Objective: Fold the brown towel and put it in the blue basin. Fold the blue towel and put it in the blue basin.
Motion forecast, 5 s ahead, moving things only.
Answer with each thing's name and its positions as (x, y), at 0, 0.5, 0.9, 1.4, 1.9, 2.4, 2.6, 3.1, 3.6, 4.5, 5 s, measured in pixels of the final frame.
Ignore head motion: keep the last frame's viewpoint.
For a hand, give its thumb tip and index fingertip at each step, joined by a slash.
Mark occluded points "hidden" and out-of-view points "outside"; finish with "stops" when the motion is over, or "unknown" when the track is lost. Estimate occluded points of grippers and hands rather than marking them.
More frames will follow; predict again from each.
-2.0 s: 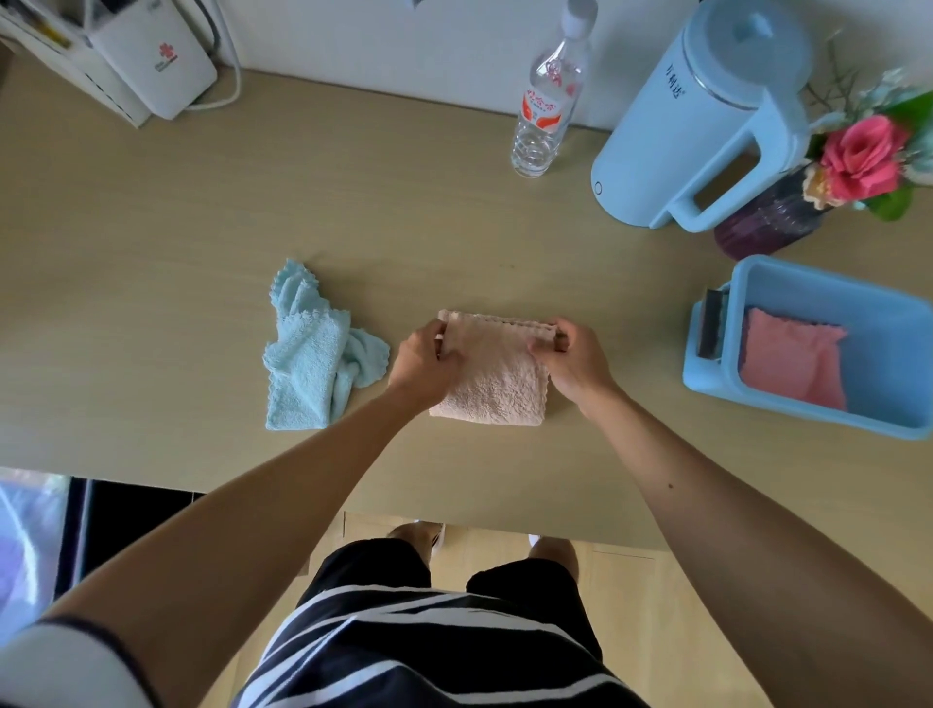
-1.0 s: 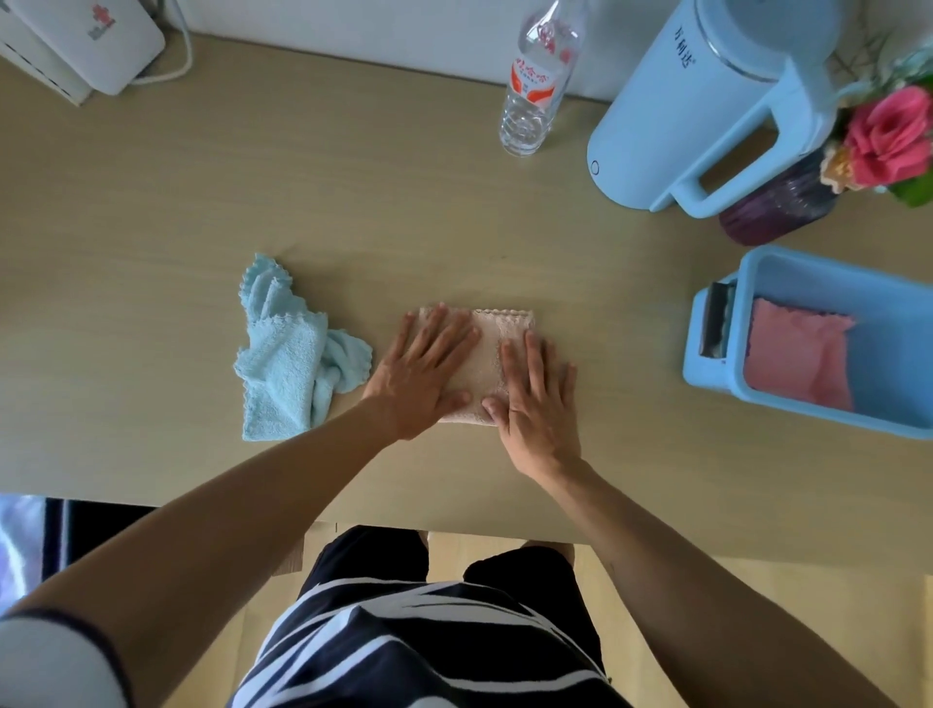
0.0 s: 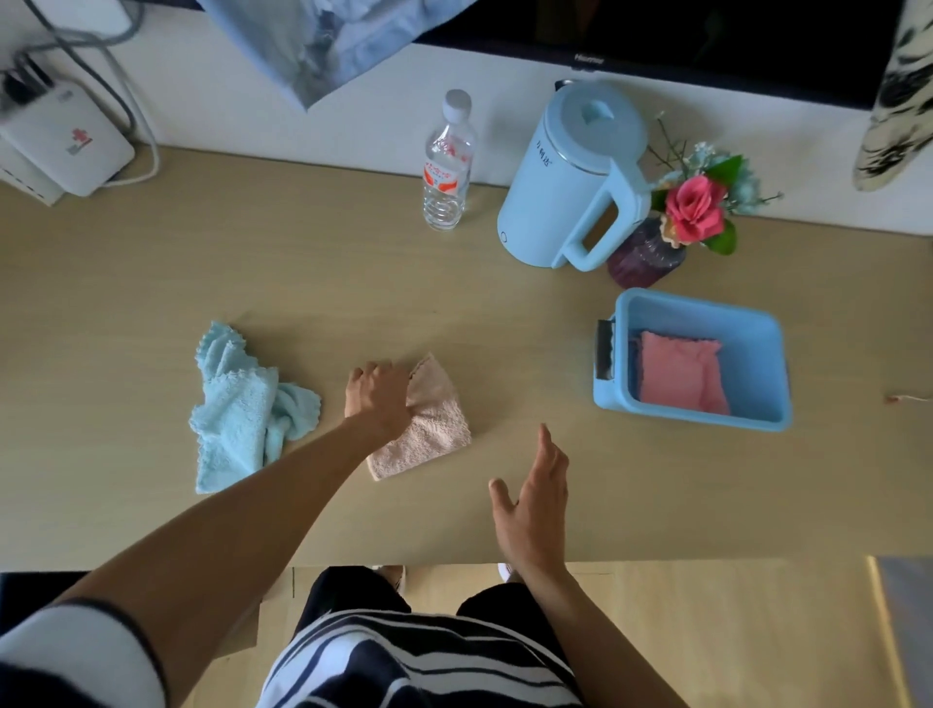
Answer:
light brown towel: (414, 418) (535, 379) (718, 342) (715, 356) (688, 373) (675, 374) (675, 375) (685, 371) stops
light blue towel: (243, 413) (243, 413) (243, 413) (243, 413) (243, 413) (243, 413) (243, 413) (243, 413) (243, 413) (322, 413) (356, 428)
left hand: (422, 403)/(399, 379) (540, 375)/(533, 332) (686, 319)/(655, 247) (693, 371)/(686, 331) (676, 395)/(668, 352) (660, 399)/(650, 345) (651, 387)/(654, 344) (676, 356)/(654, 322) (399, 389)/(378, 366) (284, 426)/(245, 412) (325, 419)/(318, 392)
right hand: (494, 481)/(543, 427) (556, 385)/(593, 343) (752, 356)/(779, 303) (739, 377)/(725, 341) (726, 382)/(714, 359) (714, 382)/(696, 347) (708, 381)/(693, 346) (691, 357)/(711, 323) (489, 373)/(510, 320) (368, 425)/(379, 345) (371, 387)/(387, 380)

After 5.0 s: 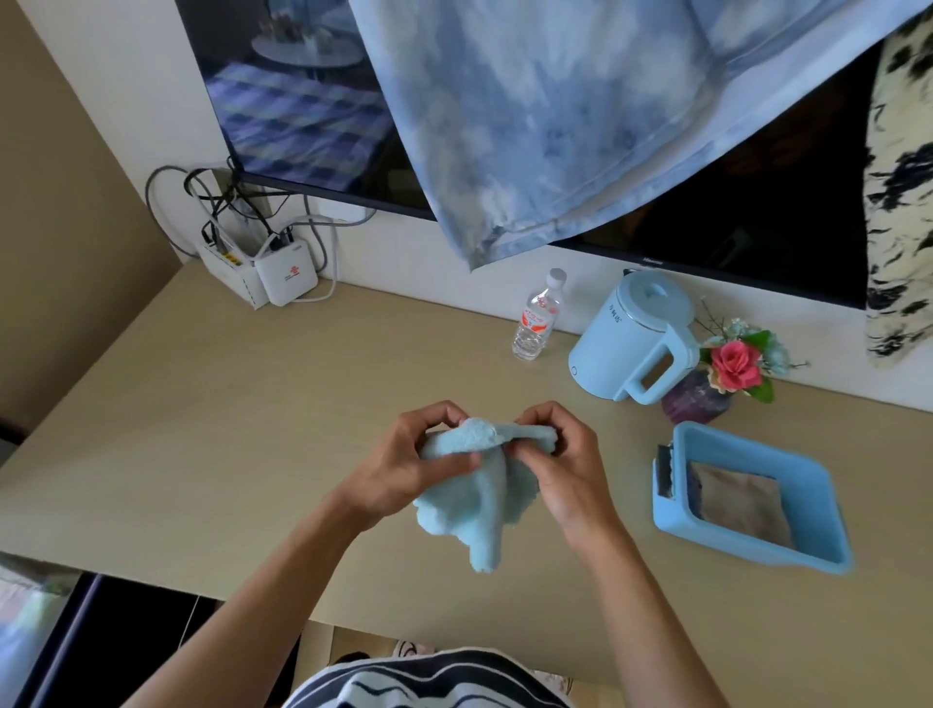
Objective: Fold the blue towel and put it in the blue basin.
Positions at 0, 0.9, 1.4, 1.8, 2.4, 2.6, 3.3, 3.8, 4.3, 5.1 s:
light blue towel: (480, 482) (505, 436) (516, 419) (503, 376) (471, 542) (473, 537) (473, 534) (475, 524) (458, 521) (429, 530)
left hand: (479, 458)/(472, 441) (493, 406)/(480, 389) (446, 357)/(435, 347) (420, 343)/(416, 333) (400, 515)/(401, 511) (410, 486)/(407, 483) (440, 552)/(452, 508) (449, 547)/(471, 496) (470, 597)/(474, 582) (417, 522)/(424, 549)
right hand: (507, 443)/(519, 440) (536, 373)/(550, 395) (567, 369)/(580, 368) (593, 393)/(605, 385) (547, 551)/(543, 546) (552, 521)/(551, 516) (511, 555)/(517, 533) (513, 622)/(514, 586) (471, 590)/(490, 580) (445, 616)/(453, 516)

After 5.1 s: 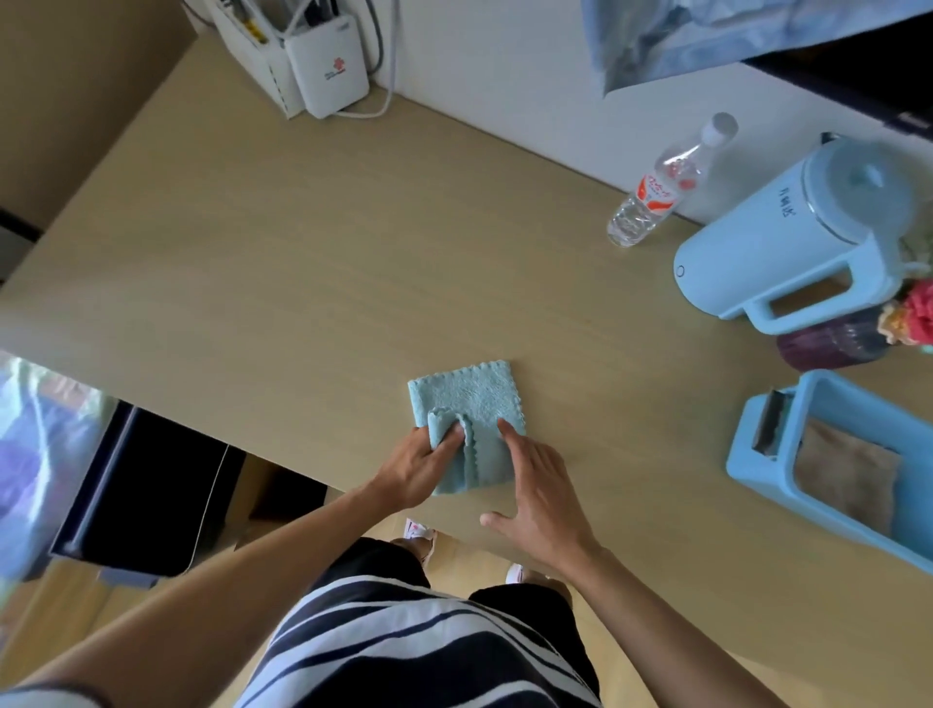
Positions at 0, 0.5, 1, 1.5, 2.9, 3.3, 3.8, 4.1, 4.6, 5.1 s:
light blue towel: (471, 428) (468, 429) (467, 424) (471, 425) (687, 401) outside outside (907, 478) (851, 478) (848, 478)
left hand: (461, 424)/(463, 449) (451, 416)/(443, 442) (435, 415)/(414, 368) (462, 463)/(462, 398) (689, 379)/(687, 352) outside outside (884, 485)/(886, 432) (829, 506)/(829, 438) (831, 510)/(838, 445)
right hand: (476, 520)/(502, 422) (505, 424)/(512, 433) (506, 407)/(515, 411) (482, 463)/(498, 437) (734, 446)/(789, 418) outside outside outside (900, 506)/(892, 485) (895, 507)/(885, 467)

